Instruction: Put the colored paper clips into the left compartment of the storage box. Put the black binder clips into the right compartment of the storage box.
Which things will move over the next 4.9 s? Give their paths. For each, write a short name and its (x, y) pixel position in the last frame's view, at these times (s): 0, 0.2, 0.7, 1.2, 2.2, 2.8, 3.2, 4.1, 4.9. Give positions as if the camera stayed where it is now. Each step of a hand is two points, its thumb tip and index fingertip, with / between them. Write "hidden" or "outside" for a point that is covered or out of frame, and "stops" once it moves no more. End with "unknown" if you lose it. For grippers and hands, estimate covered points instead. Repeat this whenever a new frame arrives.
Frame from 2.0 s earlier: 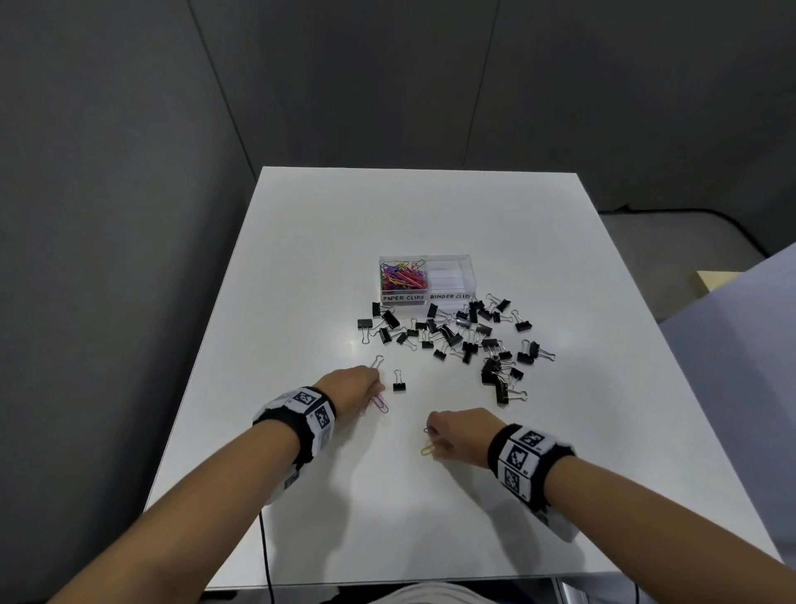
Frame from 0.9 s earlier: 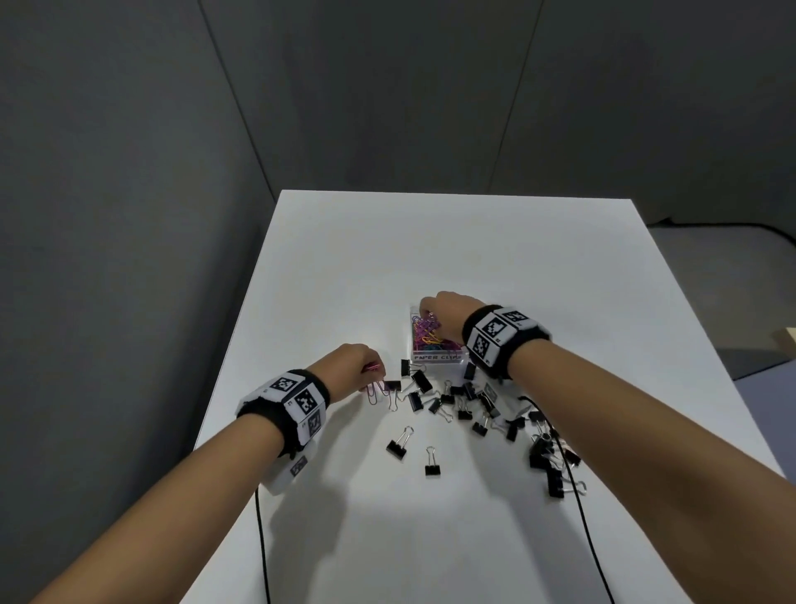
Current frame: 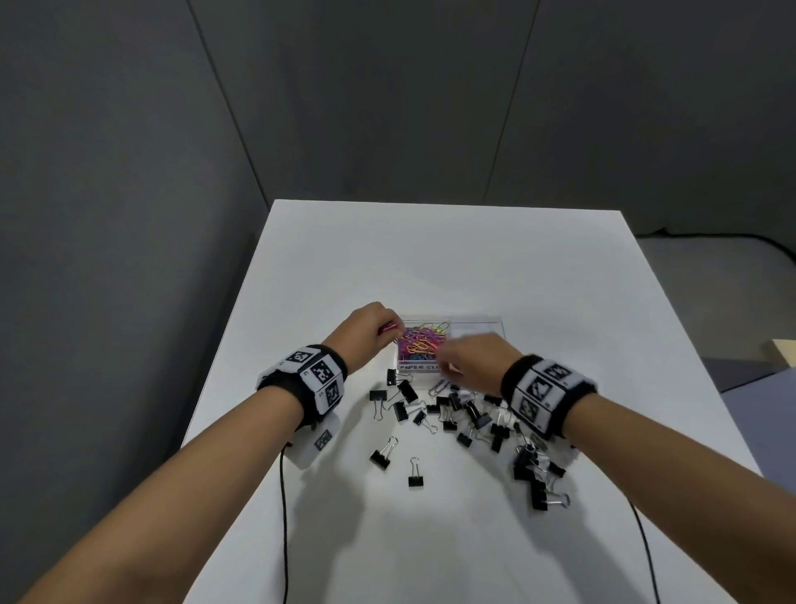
small black binder clip: (415, 481) (415, 481) (415, 481) (415, 481) (415, 481) (426, 468) (432, 462) hidden hidden
left hand: (399, 327)/(402, 328) (426, 320)/(428, 325) (443, 334)/(448, 329) (405, 318)/(413, 305) (423, 412)/(411, 390) (424, 469)/(429, 413) (438, 475)/(439, 409) (432, 436)/(439, 429) (485, 337)/(492, 334)
right hand: (446, 365)/(446, 369) (461, 396)/(437, 383) (460, 397)/(448, 388) (452, 337)/(443, 329) (524, 426)/(542, 395) (528, 514)/(522, 428) (525, 487)/(529, 417) (528, 444)/(525, 442) (533, 335)/(518, 321)

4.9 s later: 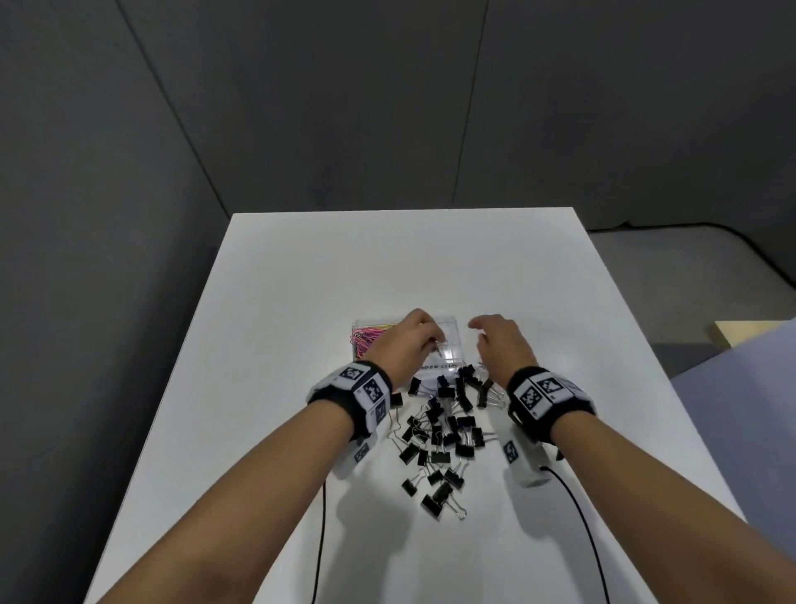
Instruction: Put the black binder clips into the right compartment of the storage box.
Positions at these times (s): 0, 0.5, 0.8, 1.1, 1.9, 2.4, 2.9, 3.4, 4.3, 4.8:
handful of black binder clips: hidden hidden (476, 400) (475, 403) (469, 358) hidden hidden hidden hidden hidden
handful of black binder clips: hidden hidden hidden (451, 395) (424, 386) (435, 332) hidden hidden hidden hidden
handful of black binder clips: hidden hidden hidden hidden hidden hidden hidden (474, 404) (497, 399) (506, 437)
left hand: (434, 338)/(443, 334) (437, 404)/(455, 382) (445, 414)/(454, 369) (447, 412)/(448, 381) (432, 389)/(436, 378) (433, 333)/(441, 320) (442, 405)/(461, 378) (447, 409)/(465, 373) (431, 410)/(443, 400) (394, 395)/(380, 389)
right hand: (484, 332)/(471, 319) (473, 412)/(469, 366) (473, 408)/(470, 375) (481, 405)/(472, 393) (463, 362)/(457, 348) (492, 355)/(482, 335) (480, 407)/(469, 370) (474, 413)/(472, 396) (502, 401)/(496, 398) (489, 445)/(508, 443)

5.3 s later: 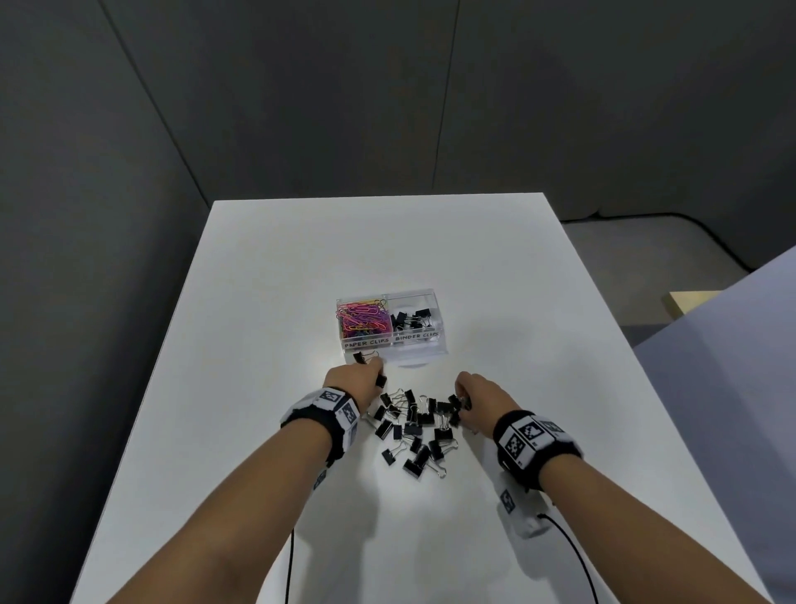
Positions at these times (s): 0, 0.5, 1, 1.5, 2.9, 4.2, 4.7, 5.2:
handful of black binder clips: (464, 402) (442, 306) hidden hidden hidden hidden hidden hidden
handful of black binder clips: (379, 380) (381, 341) (415, 298) hidden hidden hidden hidden hidden
left hand: (378, 382)/(378, 366) (380, 343)/(387, 330) (412, 297)/(422, 290) (419, 316)/(435, 303) (361, 383)/(358, 382) (403, 413)/(399, 391) (370, 391)/(383, 391) (386, 413)/(354, 404)
right hand: (465, 411)/(461, 395) (436, 307)/(434, 297) (443, 313)/(436, 313) (434, 422)/(424, 376) (476, 397)/(465, 388) (428, 393)/(435, 376) (448, 378)/(442, 369) (415, 430)/(432, 407)

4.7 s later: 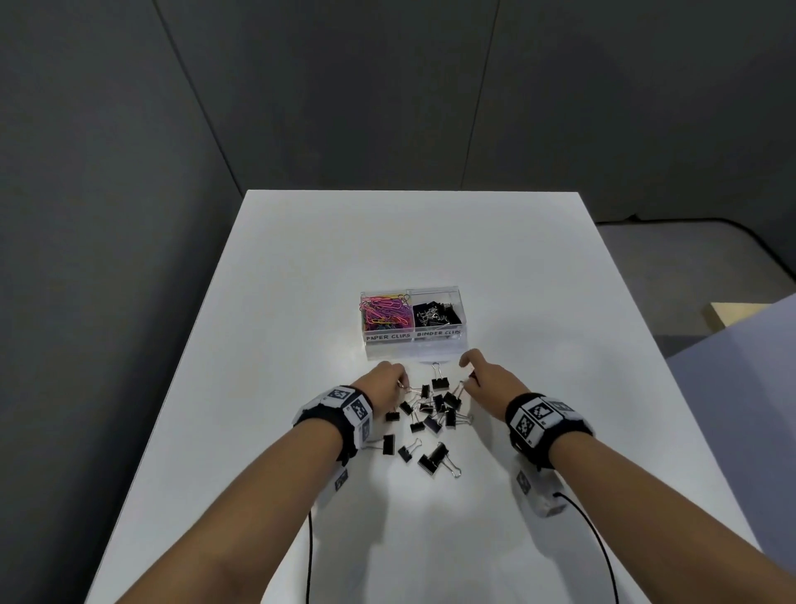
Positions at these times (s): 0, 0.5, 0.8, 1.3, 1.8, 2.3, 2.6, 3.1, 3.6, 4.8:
handful of black binder clips: hidden (450, 417) (450, 413) (463, 389) (438, 295) hidden hidden hidden hidden hidden
left hand: (389, 385)/(402, 386) (404, 408)/(372, 397) (399, 404)/(384, 395) (389, 378)/(385, 390) (412, 295)/(418, 297) (444, 306)/(450, 300) (445, 383)/(459, 369) (417, 391)/(435, 380) (422, 402)/(429, 387) (405, 400)/(400, 377)
right hand: (468, 378)/(463, 368) (432, 427)/(450, 405) (430, 417)/(450, 404) (451, 386)/(459, 394) (458, 307)/(433, 289) (488, 349)/(474, 341) (474, 416)/(455, 387) (463, 403)/(456, 389) (451, 398)/(453, 389) (442, 408)/(448, 397)

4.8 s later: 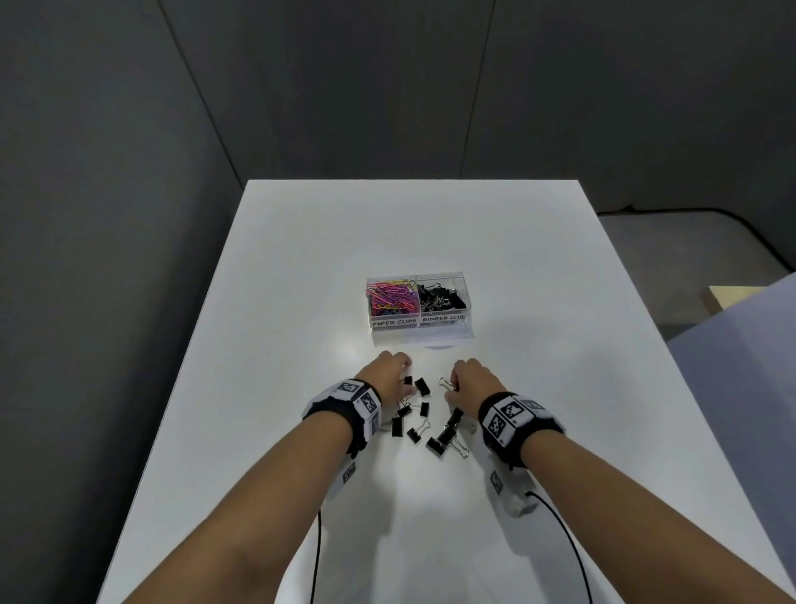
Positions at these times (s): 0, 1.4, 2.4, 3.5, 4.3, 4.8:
small black binder clip: (413, 436) (413, 436) (413, 436) (413, 436) (421, 425) (448, 282)
black binder clip: (397, 427) (397, 427) (397, 427) (397, 404) (388, 390) (381, 349)
small black binder clip: (424, 408) (424, 408) (424, 408) (409, 395) hidden hidden
handful of black binder clips: (453, 385) (466, 309) hidden hidden hidden hidden
left hand: (413, 383)/(407, 362) (405, 328)/(421, 318) (447, 287)/(459, 268) (401, 417)/(413, 387) (393, 397)/(399, 390) (389, 358)/(395, 343)
right hand: (449, 391)/(455, 381) (476, 310)/(460, 303) (460, 385)/(453, 378) (454, 414)/(448, 397) (423, 425)/(423, 419) (445, 283)/(431, 276)

